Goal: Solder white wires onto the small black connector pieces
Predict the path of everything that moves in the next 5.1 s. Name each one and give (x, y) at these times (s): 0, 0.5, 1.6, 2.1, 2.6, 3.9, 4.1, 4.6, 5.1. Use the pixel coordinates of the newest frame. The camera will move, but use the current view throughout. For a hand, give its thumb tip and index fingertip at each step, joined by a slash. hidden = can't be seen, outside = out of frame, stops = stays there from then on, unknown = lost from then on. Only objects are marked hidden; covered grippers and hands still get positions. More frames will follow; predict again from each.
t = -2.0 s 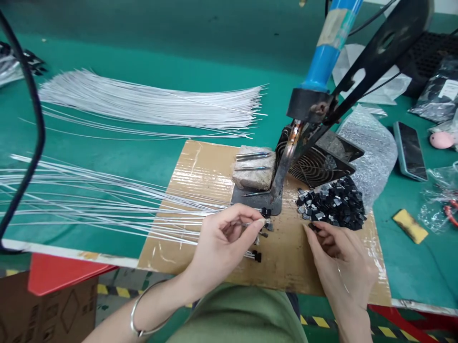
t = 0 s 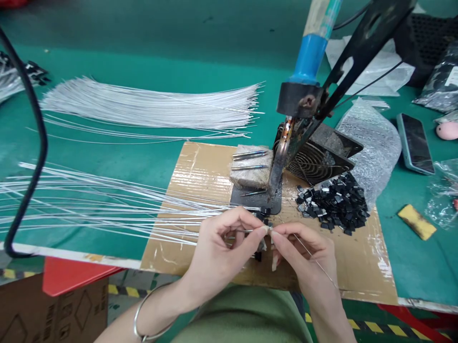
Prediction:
thin solder wire: (312, 256) (314, 258) (319, 258) (313, 257) (311, 255) (308, 249) (307, 244) (306, 238) (307, 239)
pair of white wires: (133, 214) (134, 216) (138, 212) (141, 211) (141, 211) (138, 207) (138, 207) (138, 205) (140, 204)
small black connector: (270, 230) (271, 230) (271, 228) (273, 231) (273, 230) (269, 208) (268, 205) (269, 199) (269, 199)
left hand: (264, 227)/(263, 237) (266, 230)/(264, 240) (267, 225)/(264, 232) (273, 229)/(267, 239) (273, 226)/(267, 238) (262, 207)/(262, 216) (261, 203)/(261, 212) (260, 199)/(260, 206) (259, 200)/(260, 207)
right hand: (272, 232)/(270, 240) (273, 232)/(273, 238) (280, 226)/(280, 227) (276, 225)/(274, 229) (278, 223)/(275, 228) (288, 218)/(290, 239) (287, 215)/(289, 235) (289, 211)/(289, 231) (291, 211)/(291, 231)

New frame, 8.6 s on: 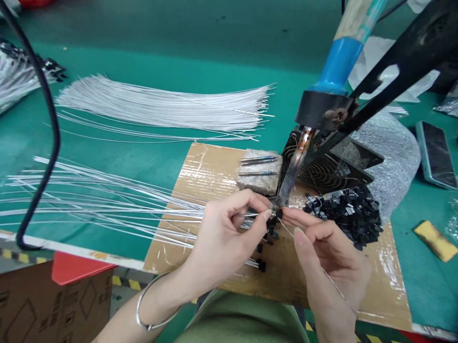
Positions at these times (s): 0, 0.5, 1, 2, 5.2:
left hand: (268, 213)/(269, 222) (266, 213)/(269, 223) (265, 213)/(269, 223) (266, 215)/(270, 224) (214, 209)/(205, 217)
right hand: (295, 228)/(299, 249) (290, 230)/(294, 249) (289, 229)/(293, 247) (287, 228)/(290, 244) unknown

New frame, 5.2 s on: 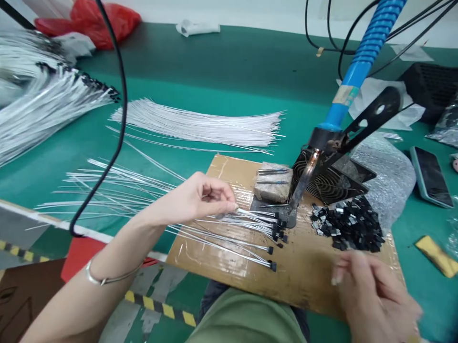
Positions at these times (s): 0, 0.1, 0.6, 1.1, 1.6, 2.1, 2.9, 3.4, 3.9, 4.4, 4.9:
thin solder wire: hidden (321, 286) (303, 276) (309, 277) (311, 275) (313, 273) (323, 269) (325, 269) (321, 273) (318, 280) (334, 280)
pair of white wires: (170, 172) (177, 181) (182, 200) (170, 213) (175, 213) (170, 213) (173, 216) stops
left hand: (238, 207)/(230, 213) (245, 221)/(236, 227) (260, 232)/(252, 242) (268, 246)/(269, 248) (282, 240)/(272, 248) (275, 236)/(272, 247) (268, 238)/(274, 250) (268, 242)/(277, 254) (271, 239)/(268, 250) (279, 244)/(267, 254) (278, 249)/(265, 255)

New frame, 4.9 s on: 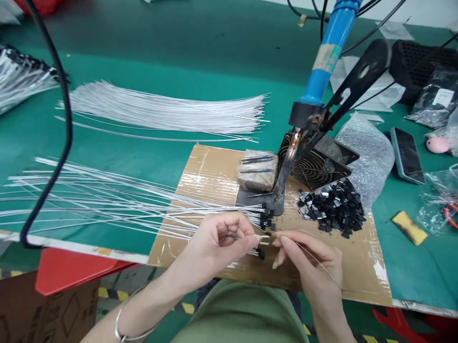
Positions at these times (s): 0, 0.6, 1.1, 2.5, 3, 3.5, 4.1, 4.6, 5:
thin solder wire: (318, 263) (311, 261) (314, 261) (309, 258) (311, 255) (305, 256) (301, 259) (310, 246) (309, 251)
pair of white wires: (139, 218) (142, 218) (143, 221) (144, 226) (142, 226) (143, 228) (146, 235) stops
left hand: (263, 238)/(251, 246) (256, 235)/(257, 248) (257, 237)/(259, 249) (258, 238)/(261, 250) (254, 223)/(251, 235) (257, 229)/(255, 241) (261, 231)/(261, 244) (260, 226)/(259, 238) (262, 228)/(261, 240)
right hand: (278, 238)/(273, 239) (270, 240)/(267, 241) (272, 240)/(269, 248) (275, 235)/(272, 245) (291, 228)/(283, 228) (272, 232)/(266, 234) (276, 235)/(272, 238) (322, 220)/(286, 229) (281, 230)/(268, 232)

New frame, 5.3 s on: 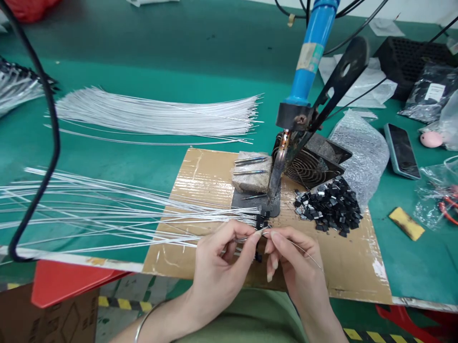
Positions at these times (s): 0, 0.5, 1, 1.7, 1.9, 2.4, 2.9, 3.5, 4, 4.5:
thin solder wire: (302, 250) (302, 252) (305, 252) (308, 251) stops
left hand: (254, 235)/(256, 243) (256, 234)/(257, 245) (260, 238)/(258, 253) (261, 239)/(259, 253) (261, 240)/(258, 255) (262, 241)/(257, 256) (260, 238)/(259, 252) stops
right hand: (273, 232)/(265, 238) (274, 232)/(265, 237) (273, 239)/(265, 241) (273, 239)/(266, 244) (274, 239)/(268, 246) (275, 240)/(267, 246) (275, 236)/(268, 243) stops

